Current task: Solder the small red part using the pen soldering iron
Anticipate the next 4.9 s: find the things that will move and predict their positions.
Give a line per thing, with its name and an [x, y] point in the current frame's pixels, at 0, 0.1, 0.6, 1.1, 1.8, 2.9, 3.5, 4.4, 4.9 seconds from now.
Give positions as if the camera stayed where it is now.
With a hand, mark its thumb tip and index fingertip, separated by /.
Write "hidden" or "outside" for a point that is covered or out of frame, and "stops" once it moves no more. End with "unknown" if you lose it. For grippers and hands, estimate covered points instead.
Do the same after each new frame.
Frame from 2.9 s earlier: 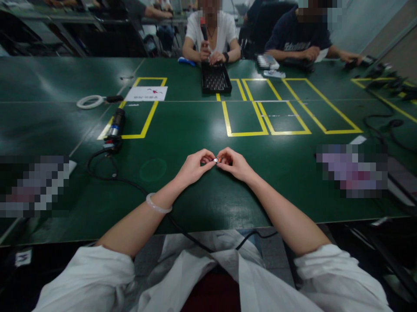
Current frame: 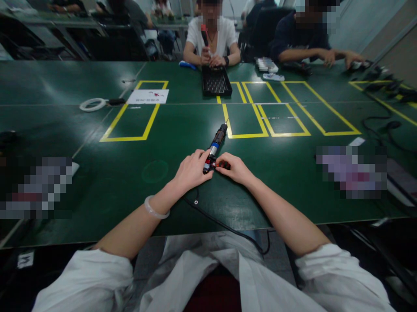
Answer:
black and blue corded pen tool: [215, 148] [215, 148] [216, 148] [217, 147] [206, 143] [128, 129] [118, 130] stops
small red part: [214, 165] [214, 165] [213, 164] [212, 165] [198, 160] hidden [114, 145] [215, 165] [214, 165]
left hand: [211, 171]/[211, 151] [211, 171]/[211, 151] [213, 170]/[212, 152] [216, 168]/[212, 151] [203, 161]/[200, 145] [132, 143]/[120, 134] [122, 147]/[108, 142] [215, 166]/[214, 164] [215, 163]/[213, 163]

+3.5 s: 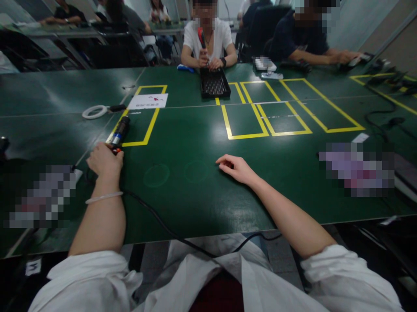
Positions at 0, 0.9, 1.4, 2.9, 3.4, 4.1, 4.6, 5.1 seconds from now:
black and blue corded pen tool: [119, 136] [119, 138] [119, 138] [118, 137] [153, 139] [215, 150] stops
small red part: [116, 151] [216, 168] [215, 167] [216, 167] [215, 166] [218, 166] [216, 169] [212, 167]
left hand: [124, 152]/[110, 148] [215, 168]/[215, 166] [215, 165]/[213, 166] [129, 152]/[116, 151] [165, 159]/[156, 150] [213, 173]/[211, 154] [215, 175]/[215, 154] [214, 171]/[211, 152]

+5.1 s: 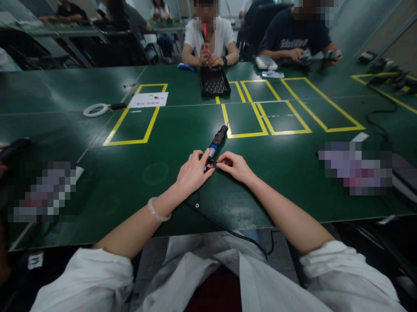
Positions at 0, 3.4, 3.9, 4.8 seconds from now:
black and blue corded pen tool: [214, 148] [116, 136] stops
small red part: [210, 165] [117, 150] stops

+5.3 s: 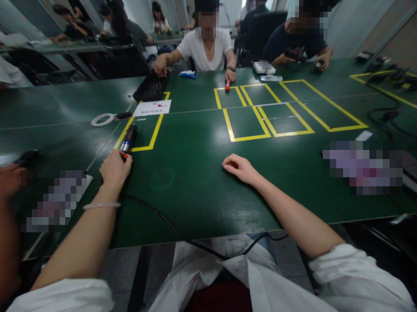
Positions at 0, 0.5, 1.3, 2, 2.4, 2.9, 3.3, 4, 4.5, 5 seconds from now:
black and blue corded pen tool: [127, 143] [129, 144] [132, 141] [132, 141] [132, 141] [132, 141] [156, 143] [191, 146] [216, 148] [215, 148]
small red part: [126, 156] [129, 156] [224, 162] [223, 166] [224, 165] [222, 166] [222, 167] [223, 163] [225, 162] [220, 165]
left hand: [134, 157]/[126, 161] [137, 159]/[129, 158] [225, 163]/[223, 162] [224, 165]/[221, 165] [224, 167]/[221, 165] [142, 146]/[124, 139] unknown

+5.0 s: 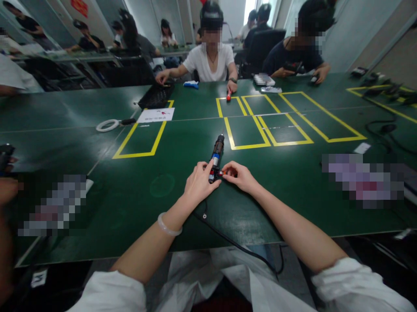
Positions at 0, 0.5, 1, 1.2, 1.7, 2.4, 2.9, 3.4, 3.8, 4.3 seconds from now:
black and blue corded pen tool: [216, 158] [216, 158] [218, 157] [217, 157] [199, 152] [135, 143] [133, 143] stops
small red part: [221, 173] [217, 175] [216, 175] [216, 174] hidden hidden [125, 151] [174, 162] [221, 173] [221, 171]
left hand: [219, 181]/[214, 160] [219, 180]/[214, 160] [220, 178]/[217, 159] [219, 177]/[217, 159] [202, 169]/[197, 154] [137, 157]/[129, 147] [131, 152]/[124, 152] [222, 172]/[221, 169] [220, 170]/[220, 172] [222, 173]/[219, 170]

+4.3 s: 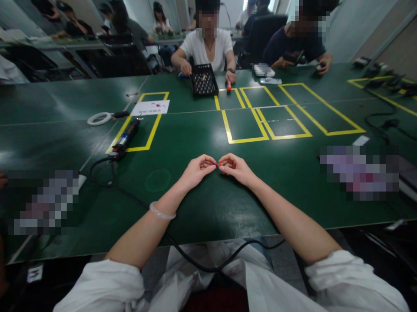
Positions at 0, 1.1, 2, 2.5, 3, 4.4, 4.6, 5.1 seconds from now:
black and blue corded pen tool: [124, 140] [124, 140] [130, 140] [187, 146] [212, 153] [206, 150] [184, 147] [139, 139]
left hand: [218, 167]/[216, 164] [202, 156]/[202, 154] [133, 158]/[128, 147] [193, 168]/[187, 153] [213, 176]/[211, 158] [207, 169]/[202, 154] [185, 164]/[179, 151] [140, 152]/[132, 143]

